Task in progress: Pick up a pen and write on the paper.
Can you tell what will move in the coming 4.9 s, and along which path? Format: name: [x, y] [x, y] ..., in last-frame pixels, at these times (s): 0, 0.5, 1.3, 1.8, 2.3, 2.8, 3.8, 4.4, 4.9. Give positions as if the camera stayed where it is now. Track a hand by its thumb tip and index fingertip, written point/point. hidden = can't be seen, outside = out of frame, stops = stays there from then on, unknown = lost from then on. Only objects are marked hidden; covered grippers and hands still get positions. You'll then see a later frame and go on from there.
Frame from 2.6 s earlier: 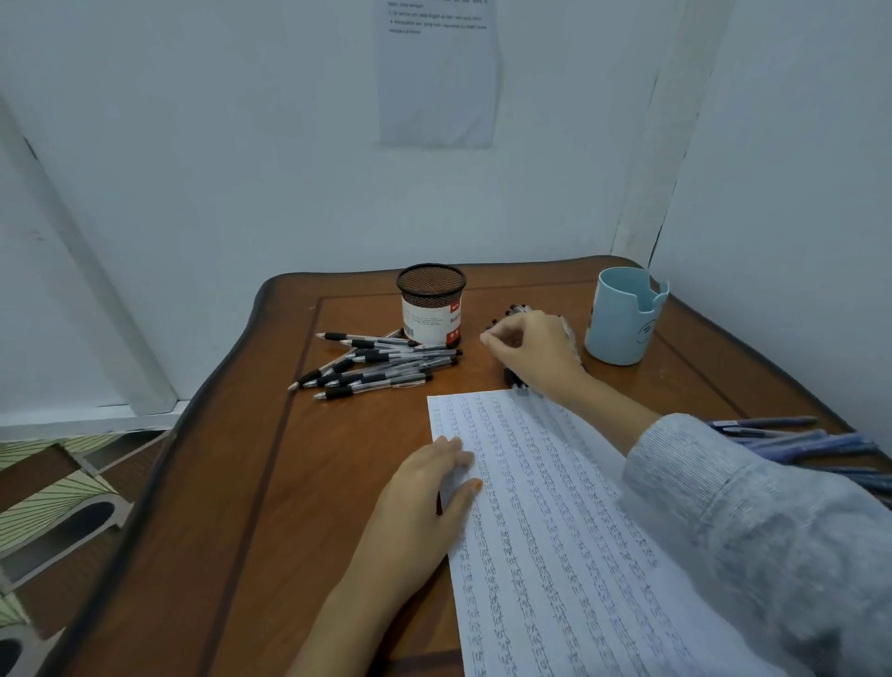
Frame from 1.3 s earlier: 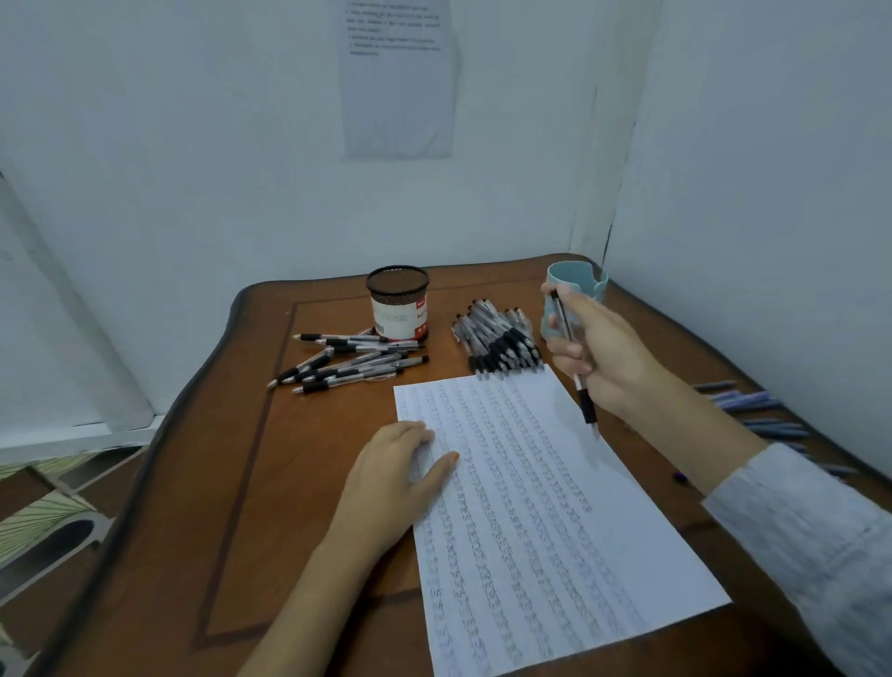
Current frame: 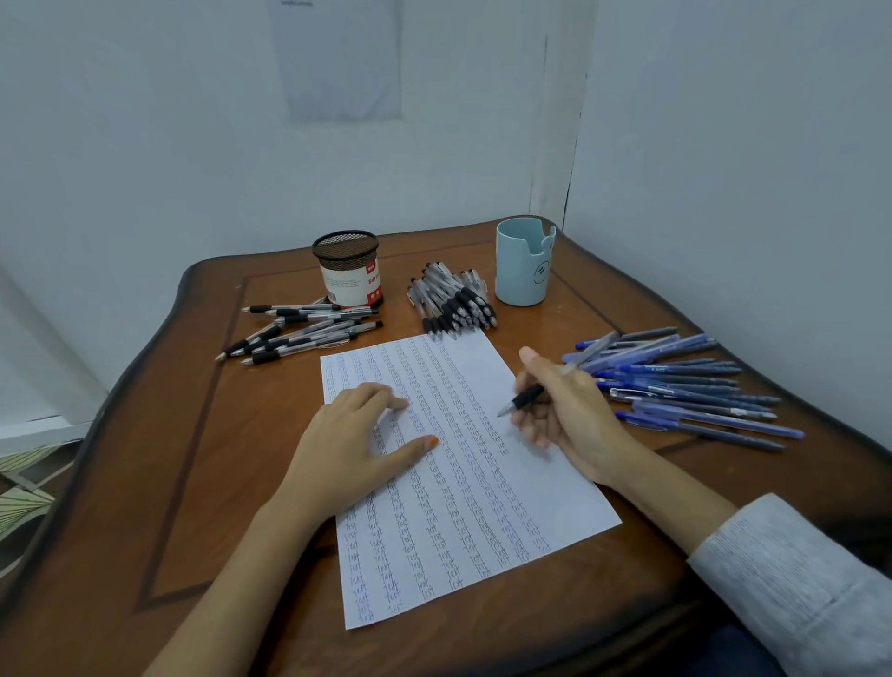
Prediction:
clear pen with black grip: [557, 374] [553, 390] [550, 390] [552, 387] [553, 386] [541, 394] [477, 277] [469, 286] [455, 283]
left hand: [434, 441]/[415, 396] [434, 439]/[416, 398] [434, 440]/[415, 396] [434, 439]/[416, 397] [434, 439]/[416, 398] [432, 438]/[415, 397] [407, 414]/[399, 387] [407, 407]/[398, 377] [396, 395]/[381, 366]
right hand: [517, 351]/[513, 388] [497, 403]/[526, 423] [503, 413]/[529, 427] [507, 415]/[531, 424] [507, 414]/[527, 425] [525, 355]/[497, 365] [485, 287]/[488, 277] [479, 268]/[483, 292] [375, 313]/[366, 305]

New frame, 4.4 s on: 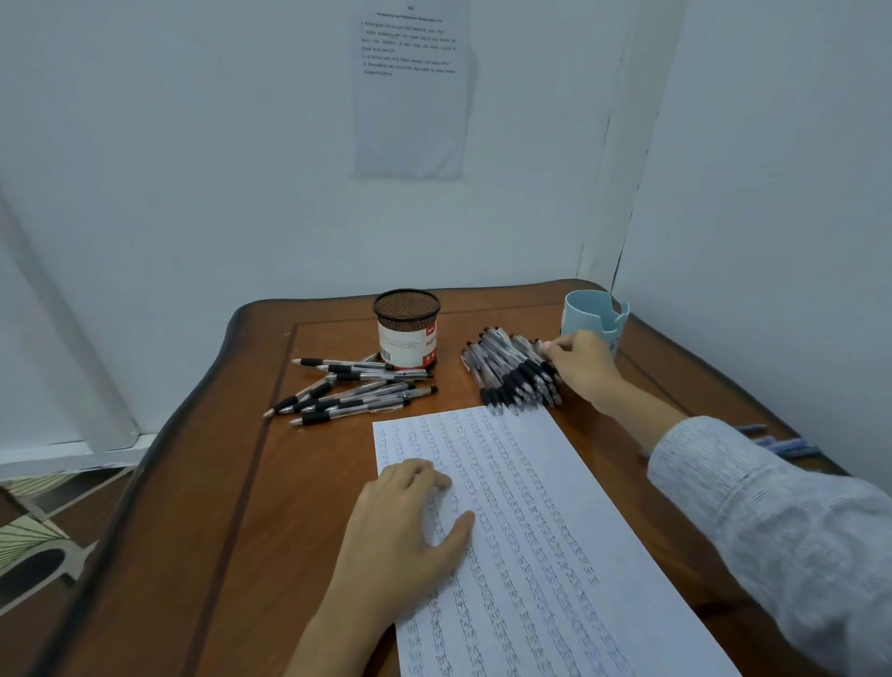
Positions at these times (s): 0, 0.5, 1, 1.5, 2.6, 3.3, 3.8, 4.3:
clear pen with black grip: [383, 399] [383, 399] [391, 398] [583, 402] [640, 515] [656, 510] stops
left hand: [479, 503]/[465, 463] [466, 487]/[446, 447] [463, 491]/[442, 447] [474, 504]/[457, 474] [495, 534]/[463, 477] stops
right hand: [546, 340]/[547, 365] [435, 381]/[425, 370] [429, 389]/[427, 389] [580, 329]/[545, 328] [617, 458]/[557, 508] [601, 521]/[627, 547] [597, 519]/[631, 546] [598, 521]/[625, 551]

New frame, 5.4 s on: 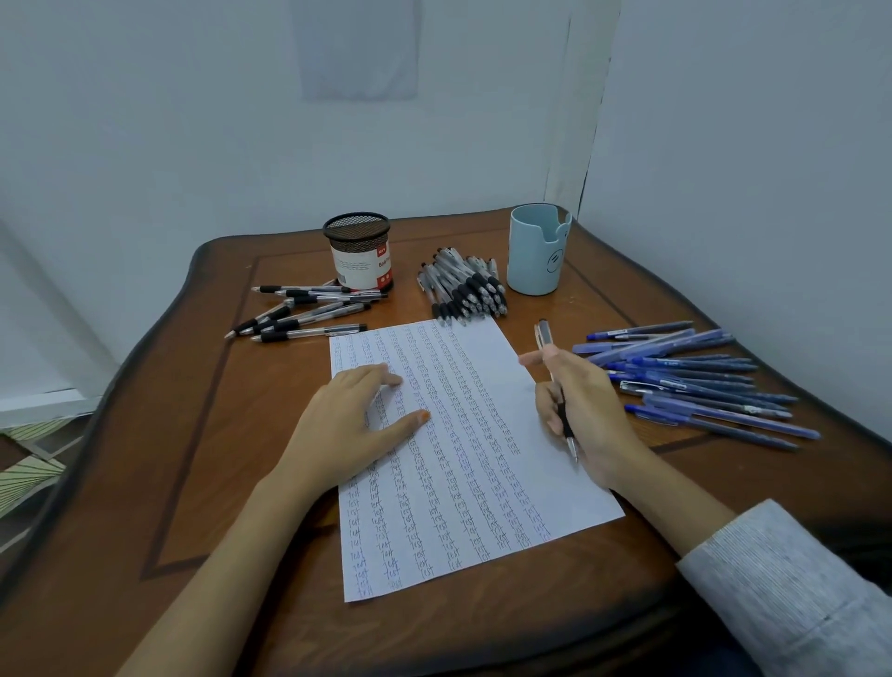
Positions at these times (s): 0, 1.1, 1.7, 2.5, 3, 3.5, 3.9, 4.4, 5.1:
clear pen with black grip: [557, 394] [523, 365] [496, 258] hidden hidden hidden hidden hidden hidden
clear pen with black grip: [339, 297] [339, 297] [339, 297] [339, 297] [339, 299] [469, 292] [527, 401] [551, 373] [564, 384]
left hand: [428, 413]/[407, 374] [419, 406]/[406, 375] [415, 403]/[404, 368] [407, 392]/[393, 359] [407, 391]/[394, 356] [408, 393]/[393, 363] [408, 395]/[392, 367] [408, 398]/[393, 370] [488, 485]/[487, 419]
right hand: [546, 345]/[516, 362] [521, 365]/[504, 343] [499, 259]/[498, 247] [404, 284]/[389, 282] [381, 303]/[378, 296] [478, 221]/[466, 228] [518, 326]/[507, 328] [551, 333]/[495, 374] [510, 394]/[539, 418]

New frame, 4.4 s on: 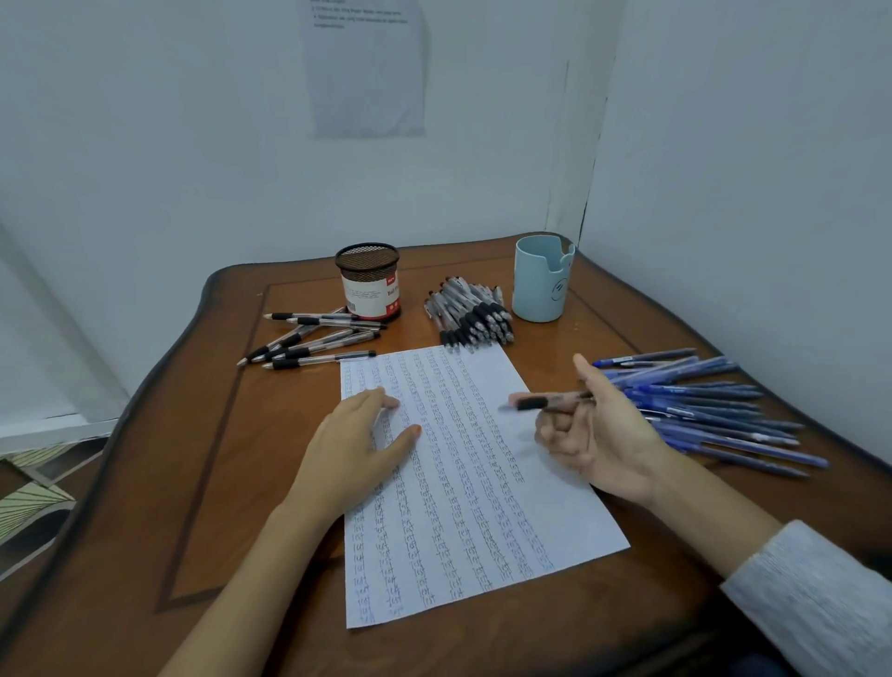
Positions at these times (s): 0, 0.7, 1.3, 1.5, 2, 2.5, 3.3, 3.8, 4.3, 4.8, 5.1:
clear pen with black grip: [560, 401] [574, 411] [568, 418] [569, 418] [570, 418] [570, 415] [562, 418] [559, 418] [511, 352] [485, 290] [478, 299]
left hand: [419, 425]/[403, 397] [501, 514]/[497, 446] [502, 513]/[496, 448] [502, 513]/[495, 449] [502, 514]/[496, 450] [500, 511]/[497, 447] [455, 455]/[466, 446] [442, 426]/[459, 419] [402, 403]/[402, 381] [399, 411]/[399, 403] [392, 399]/[395, 385]
right hand: [559, 361]/[504, 401] [519, 421]/[548, 445] [519, 436]/[543, 454] [521, 438]/[549, 453] [523, 442]/[549, 455] [523, 437]/[550, 453] [546, 376]/[521, 376] [540, 383]/[526, 395] [509, 345]/[492, 345] [488, 282]/[489, 286] [481, 279]/[476, 281]

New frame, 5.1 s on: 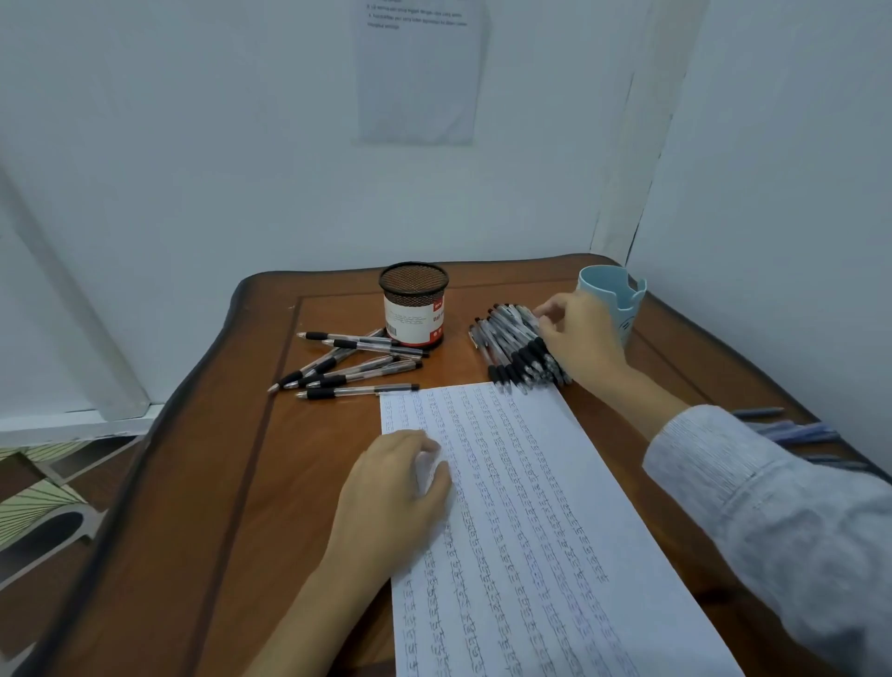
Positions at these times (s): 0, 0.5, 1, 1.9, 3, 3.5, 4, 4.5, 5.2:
clear pen with black grip: [357, 391] [359, 391] [433, 362] [673, 558] [692, 518] [683, 518] [683, 520] [688, 517] [688, 525]
left hand: [446, 453]/[447, 433] [429, 448]/[414, 430] [428, 449]/[414, 432] [565, 589]/[560, 528] [583, 629]/[575, 549] [583, 627]/[575, 547] [584, 629]/[576, 548] [580, 628]/[577, 546] [537, 548]/[525, 497]
right hand: [542, 313]/[536, 315] [412, 384]/[413, 370] [470, 331]/[465, 327] [623, 461]/[585, 436] [600, 493]/[655, 550] [616, 516]/[645, 554] [617, 516]/[652, 554] [621, 514]/[652, 552] [649, 454]/[632, 492]

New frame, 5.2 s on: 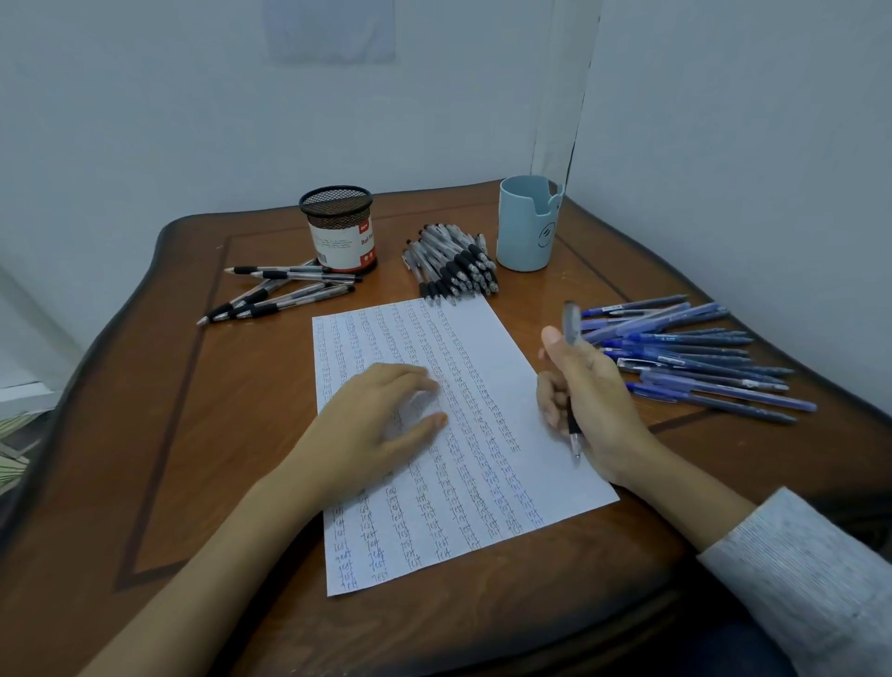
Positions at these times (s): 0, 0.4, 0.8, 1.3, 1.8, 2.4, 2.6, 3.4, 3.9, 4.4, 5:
clear pen with black grip: [573, 382] [555, 388] [537, 393] [466, 279] [454, 237] [455, 236] hidden hidden hidden hidden hidden
clear pen with black grip: [295, 303] [295, 303] [295, 303] [295, 303] [295, 303] [295, 303] [294, 301] [430, 257] [519, 328] [567, 370] [576, 382]
left hand: [446, 419]/[445, 387] [422, 400]/[416, 373] [413, 388]/[407, 368] [382, 364]/[376, 341] [384, 359]/[376, 331] [379, 356]/[364, 332] [376, 355]/[363, 328] [379, 359]/[365, 338] [433, 391]/[426, 369] [482, 460]/[473, 398] [483, 464]/[474, 402]
right hand: [546, 331]/[533, 367] [542, 336]/[504, 346] [516, 355]/[493, 358] [463, 283]/[463, 281] [454, 229]/[459, 229] [378, 261]/[373, 259] [349, 287]/[339, 275] [436, 204]/[419, 202] [514, 240]/[478, 270] [514, 351]/[502, 387] [526, 394]/[553, 420]

